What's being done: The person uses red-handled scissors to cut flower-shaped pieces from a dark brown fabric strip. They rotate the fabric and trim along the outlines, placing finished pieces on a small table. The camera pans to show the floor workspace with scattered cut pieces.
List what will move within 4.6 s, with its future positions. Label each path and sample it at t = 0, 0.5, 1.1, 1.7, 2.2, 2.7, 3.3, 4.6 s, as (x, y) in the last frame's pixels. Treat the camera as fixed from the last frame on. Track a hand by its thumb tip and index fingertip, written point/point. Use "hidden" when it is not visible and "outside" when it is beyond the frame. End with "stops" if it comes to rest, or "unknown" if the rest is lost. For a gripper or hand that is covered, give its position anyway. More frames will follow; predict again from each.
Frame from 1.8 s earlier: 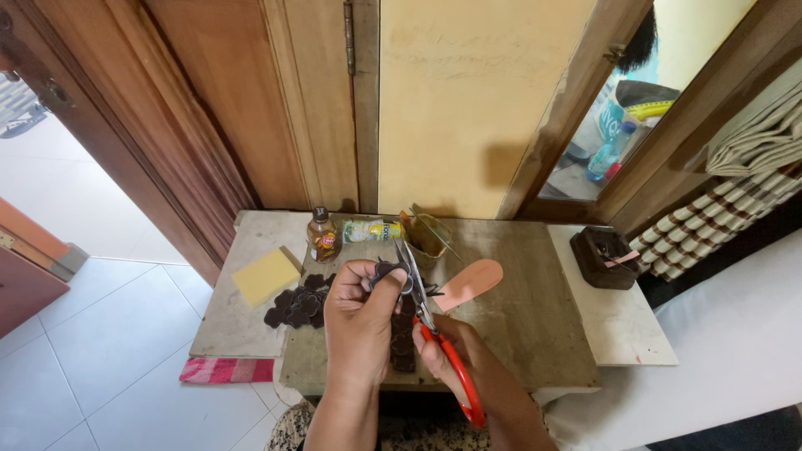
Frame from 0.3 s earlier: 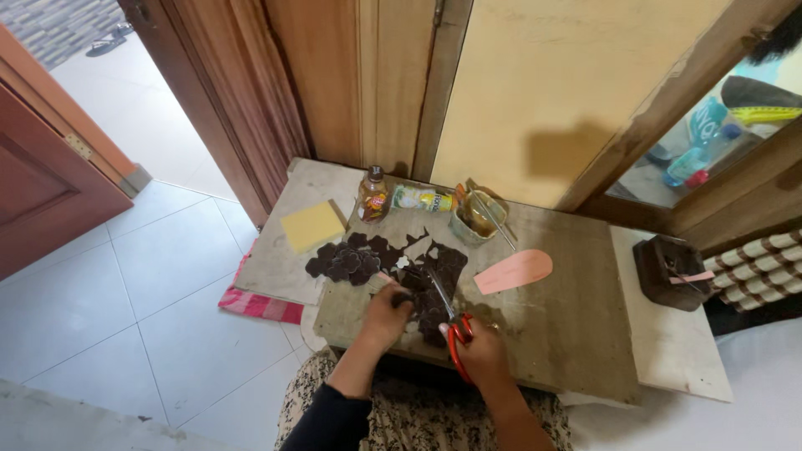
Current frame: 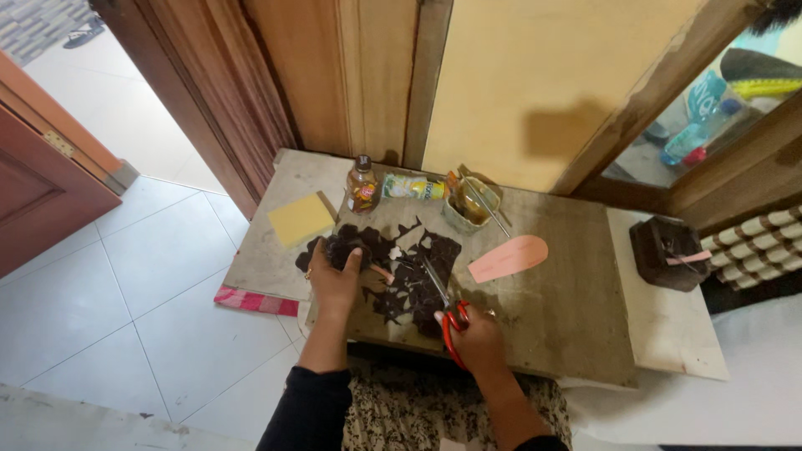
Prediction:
red-handled scissors: (450, 308) (477, 306) (489, 304) (491, 311) (505, 309) (516, 290) (509, 299) (517, 308)
brown fabric strip with flower outlines: hidden hidden (458, 290) (468, 286) (464, 290) (473, 287) (479, 306) (482, 312)
left hand: (361, 241)/(325, 227) (451, 305)/(429, 277) (430, 266)/(427, 262) (469, 312)/(454, 286) (435, 270)/(426, 265) (471, 323)/(463, 287) (454, 290)/(420, 257) (455, 280)/(420, 241)
right hand: (435, 315)/(457, 320) (468, 312)/(484, 318) (477, 314)/(491, 320) (482, 317)/(496, 322) (490, 308)/(498, 320) (482, 288)/(497, 290) (477, 302)/(489, 306) (484, 307)/(497, 313)

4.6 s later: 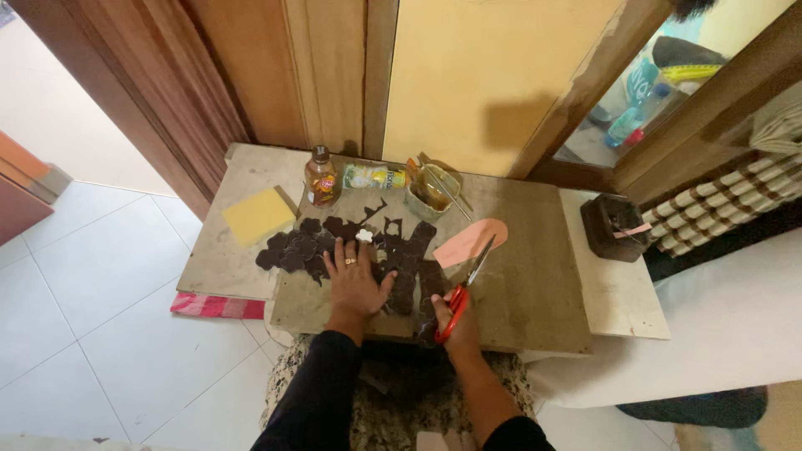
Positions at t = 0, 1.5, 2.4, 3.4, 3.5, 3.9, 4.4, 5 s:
red-handled scissors: (464, 291) (478, 272) (552, 226) (474, 284) (464, 284) (453, 290) (444, 284) (455, 298)
brown fabric strip with flower outlines: (430, 298) (430, 273) (410, 132) (385, 188) (380, 189) (364, 187) stops
left hand: (400, 268)/(363, 231) (379, 253)/(391, 254) (415, 199)/(417, 188) (445, 225)/(439, 211) (438, 225)/(435, 215) (418, 221)/(416, 212) (408, 211)/(404, 193) (413, 220)/(406, 213)
right hand: (432, 293)/(445, 297) (442, 276)/(455, 277) (475, 228)/(502, 230) (427, 318)/(428, 280) (425, 319)/(424, 282) (413, 322)/(423, 293) (431, 331)/(427, 295) (464, 318)/(419, 295)

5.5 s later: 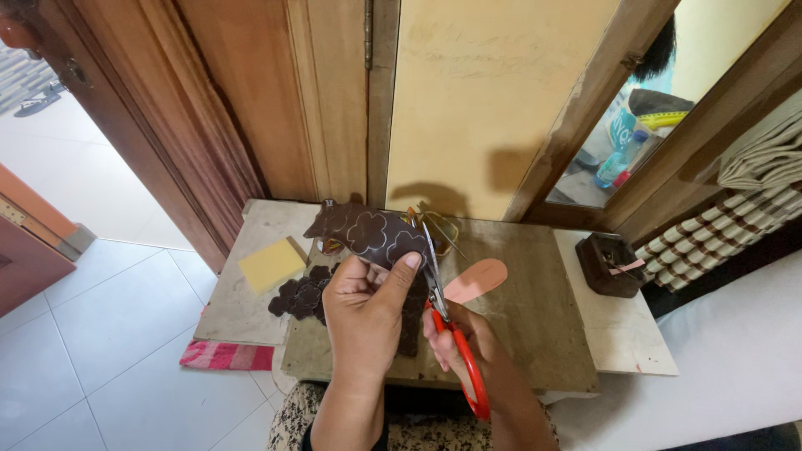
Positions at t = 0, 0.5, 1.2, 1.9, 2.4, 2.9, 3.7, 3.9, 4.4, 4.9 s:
red-handled scissors: (445, 318) (443, 318) (440, 325) (450, 322) (449, 319) (439, 318) (449, 312) (451, 315) (449, 321) (460, 305)
brown fabric strip with flower outlines: (368, 232) (369, 230) (368, 230) (383, 241) (378, 248) (356, 234) (357, 212) (367, 215) (365, 217) (345, 209)
left hand: (412, 258)/(407, 253) (409, 256)/(404, 251) (399, 262)/(397, 267) (418, 268)/(414, 260) (419, 270)/(414, 267) (401, 256)/(398, 248) (401, 256)/(397, 237) (415, 262)/(411, 245) (410, 261)/(411, 248) (388, 259)/(393, 243)
right hand: (438, 332)/(428, 332) (438, 330)/(433, 336) (431, 336)/(431, 341) (451, 336)/(432, 339) (445, 325)/(430, 336) (436, 327)/(423, 334) (443, 326)/(437, 329) (453, 324)/(434, 340) (451, 326)/(434, 342) (462, 305)/(439, 320)

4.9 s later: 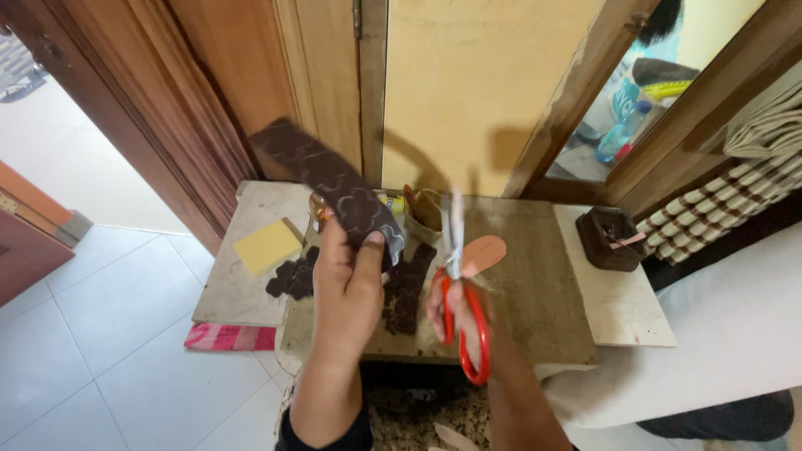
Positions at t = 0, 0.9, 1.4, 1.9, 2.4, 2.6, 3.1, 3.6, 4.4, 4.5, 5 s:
red-handled scissors: (456, 281) (558, 259) (550, 262) (539, 259) (547, 262) (547, 259) (533, 260) (513, 266) (515, 251) (510, 253) (507, 258)
brown fabric strip with flower outlines: (333, 184) (512, 262) (504, 266) (494, 264) (503, 265) (506, 262) (491, 264) (468, 269) (473, 258) (469, 257) (465, 265)
narrower brown fabric strip: (410, 288) (411, 272) (407, 276) (397, 252) (429, 286) (424, 280) (428, 285) (423, 296) stops
left hand: (380, 235)/(385, 219) (420, 296)/(391, 287) (404, 286)/(394, 279) (392, 275)/(392, 260) (437, 295)/(424, 292) (422, 284)/(415, 281) (420, 274)/(415, 267) (396, 262)/(394, 257) (354, 252)/(355, 239) (350, 251)/(348, 243) (361, 264)/(361, 253)
right hand: (458, 281)/(435, 297) (508, 264)/(513, 250) (500, 266)/(505, 253) (489, 265)/(494, 251) (501, 265)/(507, 250) (504, 264)/(511, 249) (488, 264)/(492, 252) (467, 271)/(465, 260) (474, 260)/(477, 251) (471, 261)/(474, 253) (466, 267)/(466, 255)

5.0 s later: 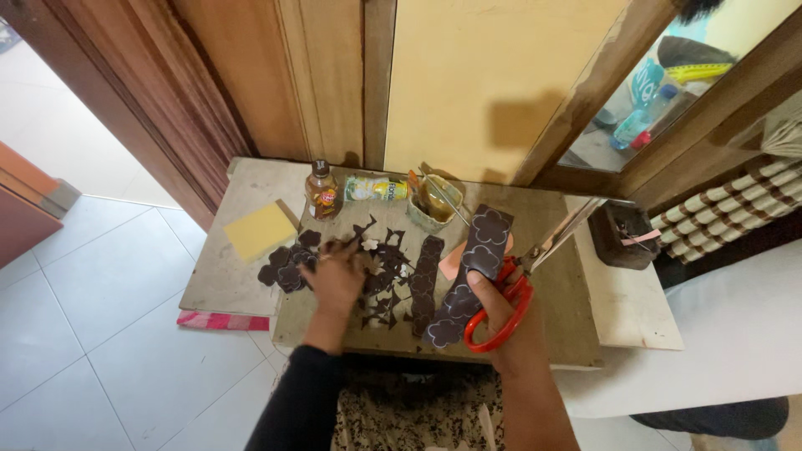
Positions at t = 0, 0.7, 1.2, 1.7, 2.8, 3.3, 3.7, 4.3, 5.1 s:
red-handled scissors: (523, 269) (509, 233) (498, 276) (497, 305) (440, 312) (443, 325) stops
brown fabric strip with flower outlines: (474, 273) (407, 184) (395, 211) (403, 211) (383, 189) (393, 199) (398, 201) (404, 211) (409, 223)
left hand: (359, 257)/(359, 245) (405, 178)/(427, 188) (398, 229)/(412, 219) (420, 249)/(419, 232) (390, 237)/(392, 196) (394, 252)/(389, 202) (398, 254)/(390, 206) (393, 259)/(379, 205) (397, 262)/(383, 215)
right hand: (476, 277)/(475, 262) (446, 245)/(464, 245) (446, 290)/(461, 286) (452, 303)/(451, 299) (409, 328)/(416, 325) (417, 340)/(422, 338) (426, 331)/(427, 340) stops

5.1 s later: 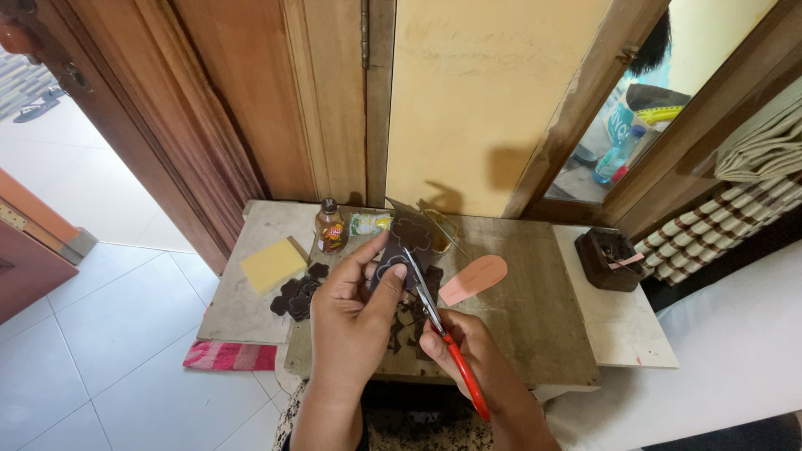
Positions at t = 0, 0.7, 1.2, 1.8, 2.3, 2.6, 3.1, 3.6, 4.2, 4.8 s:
brown fabric strip with flower outlines: (409, 239) (410, 244) (406, 238) (401, 239) (389, 201) (398, 227) (406, 233) (409, 232) (411, 233) (441, 243)
left hand: (400, 271)/(387, 234) (409, 281)/(397, 281) (415, 275)/(395, 281) (414, 270)/(393, 278) (405, 262)/(399, 228) (407, 259)/(403, 230) (405, 265)/(409, 233) (405, 268)/(407, 231) (403, 290)/(402, 234) (414, 270)/(421, 261)
right hand: (423, 334)/(430, 345) (427, 341)/(429, 341) (435, 325)/(428, 336) (438, 318)/(435, 341) (426, 321)/(420, 333) (422, 316)/(416, 337) (429, 321)/(417, 341) (428, 327)/(428, 346) (424, 340)/(426, 348) (436, 330)/(426, 335)

